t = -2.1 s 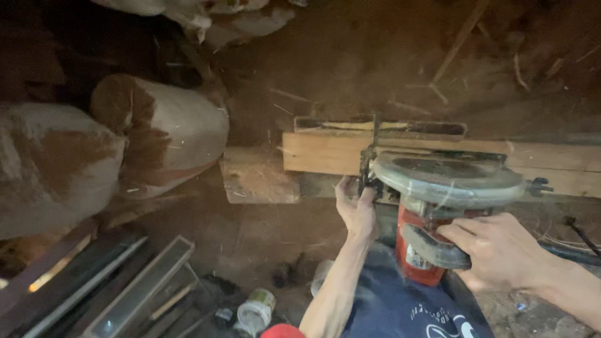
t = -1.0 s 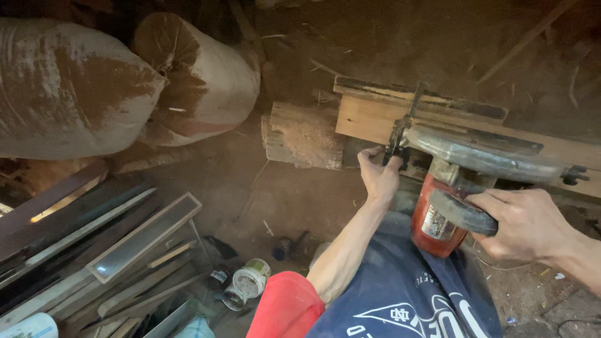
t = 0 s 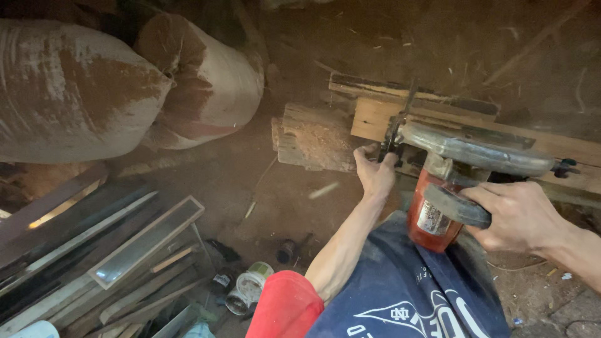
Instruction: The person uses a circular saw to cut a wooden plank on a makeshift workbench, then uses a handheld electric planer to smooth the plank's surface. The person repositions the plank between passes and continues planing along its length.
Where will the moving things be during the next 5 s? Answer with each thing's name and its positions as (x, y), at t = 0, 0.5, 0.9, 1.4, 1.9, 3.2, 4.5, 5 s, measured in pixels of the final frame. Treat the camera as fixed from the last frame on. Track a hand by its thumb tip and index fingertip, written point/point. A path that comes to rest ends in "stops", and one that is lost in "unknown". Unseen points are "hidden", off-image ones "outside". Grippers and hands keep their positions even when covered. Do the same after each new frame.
red circular saw with guide fence: (454, 173) (450, 171) (447, 169) (445, 169) (434, 158) (419, 150) (540, 223) outside
wooden plank with lengthwise saw cut: (573, 158) (573, 158) (573, 158) (573, 158) (573, 158) (573, 158) (573, 158) outside
left hand: (392, 155)/(373, 148) (390, 155)/(371, 148) (386, 154)/(370, 149) (384, 150)/(368, 149) (371, 144)/(348, 135) (366, 140)/(353, 138) (435, 180)/(423, 167) (516, 183)/(555, 138)
right hand: (469, 224)/(463, 196) (466, 221)/(460, 190) (463, 221)/(457, 192) (455, 216)/(446, 191) (441, 212)/(441, 190) (428, 203)/(421, 180) (541, 282)/(549, 252) outside

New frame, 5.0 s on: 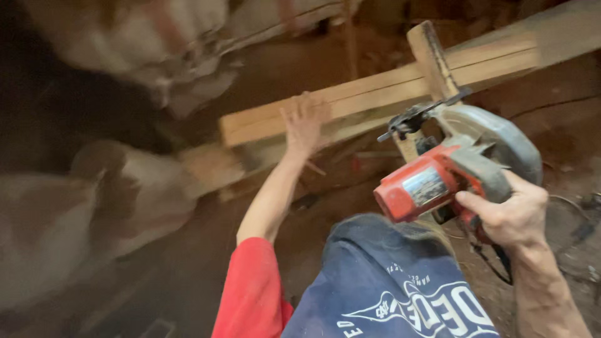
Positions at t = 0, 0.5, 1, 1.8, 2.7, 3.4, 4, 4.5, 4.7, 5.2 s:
red circular saw with guide fence: (465, 155) (516, 136) (474, 122) (415, 104) (434, 102) (411, 104) (405, 107) (397, 109) (397, 110) (394, 115)
wooden plank with lengthwise saw cut: (380, 92) (347, 123) (291, 114) (264, 164) (262, 130) (258, 138) stops
left hand: (329, 136)/(320, 96) (308, 164)/(308, 133) (298, 146)/(285, 149) (304, 147)/(278, 176) (286, 112)/(280, 151) (371, 126)/(335, 138) (368, 129)/(335, 139) (363, 128)/(329, 141) (362, 128)/(333, 137) (359, 131)/(332, 140)
right hand: (462, 194)/(473, 169) (515, 178)/(526, 161) (499, 161)/(504, 169) (452, 127)/(448, 117) (466, 130)/(451, 105) (440, 129)/(431, 118) (431, 127)/(426, 119) (424, 128)/(420, 122) (427, 129)/(420, 126) (419, 130)/(411, 126)

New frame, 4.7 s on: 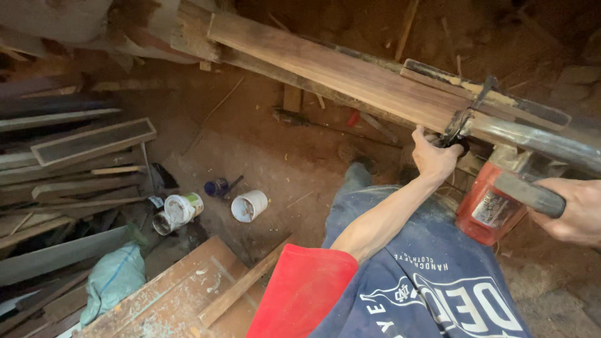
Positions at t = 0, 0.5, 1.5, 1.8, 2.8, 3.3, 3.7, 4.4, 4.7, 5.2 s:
red circular saw with guide fence: (516, 161) (510, 164) (498, 163) (495, 164) (487, 164) (483, 164) (484, 163) (480, 170) (482, 168) (456, 168)
left hand: (461, 144)/(421, 125) (454, 144)/(418, 127) (444, 146)/(403, 125) (439, 145)/(409, 126) (433, 144)/(411, 131) (430, 143)/(402, 121) (428, 144)/(392, 122) (424, 148)/(395, 122) (423, 147)/(404, 125) (405, 147)/(377, 123)
right hand: (528, 207)/(524, 198) (521, 206)/(519, 194) (501, 204)/(505, 188) (497, 205)/(501, 187) (489, 204)/(492, 186) (488, 203)/(489, 187) (486, 200)/(486, 183) (482, 214)/(489, 196) (484, 212)/(492, 196) (459, 207)/(463, 189)

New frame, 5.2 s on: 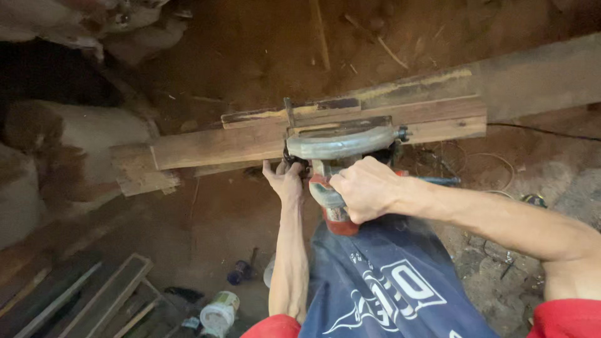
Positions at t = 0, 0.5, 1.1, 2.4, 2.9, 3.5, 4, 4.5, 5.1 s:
red circular saw with guide fence: (338, 161) (332, 166) (331, 164) (328, 167) (325, 168) (321, 169) (318, 170) (315, 168) (296, 170)
left hand: (298, 165)/(266, 159) (290, 165)/(268, 158) (291, 163)/(267, 157) (286, 167)/(264, 161) (282, 166)/(263, 159) (279, 166)/(257, 162) (276, 167)/(254, 162) (272, 164)/(255, 164) (263, 166)/(244, 166)
right hand: (347, 207)/(341, 189) (341, 211)/(333, 197) (340, 205)/(329, 188) (335, 208)/(323, 191) (333, 206)/(324, 191) (329, 207)/(318, 190) (325, 207)/(317, 192) (319, 206)/(315, 193) (310, 213)/(304, 192)

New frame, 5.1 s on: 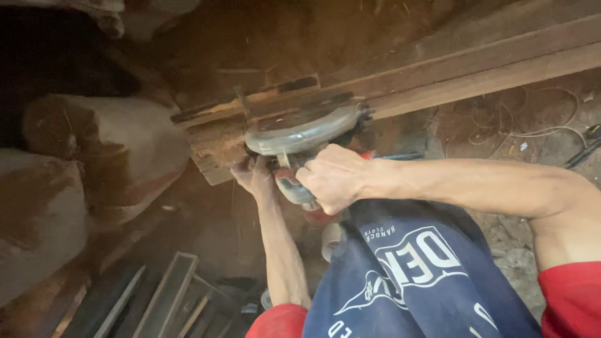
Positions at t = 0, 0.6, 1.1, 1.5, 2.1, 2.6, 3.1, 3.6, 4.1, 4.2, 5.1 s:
red circular saw with guide fence: (300, 155) (296, 146) (283, 144) (292, 150) (450, 94) (518, 69) (512, 107) (442, 207) (386, 219) (372, 230) (374, 180)
wooden plank with lengthwise saw cut: (441, 83) (441, 83) (441, 83) (441, 83) (363, 137) (342, 149) (365, 192) (377, 216) (391, 203) (379, 204) (221, 142)
left hand: (266, 153)/(246, 154) (259, 150)/(239, 148) (244, 152)/(227, 154) (219, 185)/(200, 175) (352, 150)/(353, 111) (346, 178)/(335, 150) (395, 250)/(356, 241) (385, 248)/(375, 252) (368, 235)/(372, 227) (358, 236)/(362, 227) (370, 239)/(371, 235)
right hand: (318, 201)/(310, 180) (312, 197)/(309, 181) (299, 189)/(280, 173) (332, 173)/(308, 153) (473, 120)/(472, 93) (540, 86)/(547, 52) (527, 124)/(520, 93) (489, 217)/(465, 195) (425, 227)/(401, 205) (419, 230)/(405, 242) (405, 188)/(386, 168)

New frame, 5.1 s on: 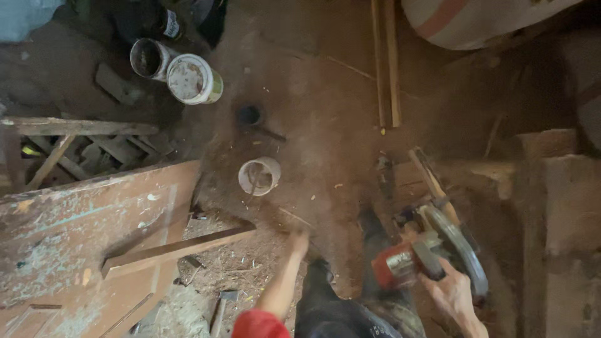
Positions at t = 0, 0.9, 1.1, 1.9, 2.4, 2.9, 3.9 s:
red circular saw with guide fence: (424, 249) (357, 176) (365, 172) (359, 202) (314, 156) stops
pale rough wooden board: (178, 250) (178, 250) (178, 250) (158, 235) (236, 250) (299, 239) (366, 205)
left hand: (308, 224)/(300, 221) (292, 233)/(286, 229) (276, 236)/(271, 226) (192, 211)/(173, 203) (191, 223)/(214, 190) (305, 219)/(307, 201) (359, 184)/(366, 176)
right hand: (422, 276)/(433, 258) (350, 186)/(364, 181) (344, 185)/(356, 181) (333, 216)/(340, 207) (318, 237)/(322, 244) (328, 246)/(339, 253) (361, 265)/(386, 243)

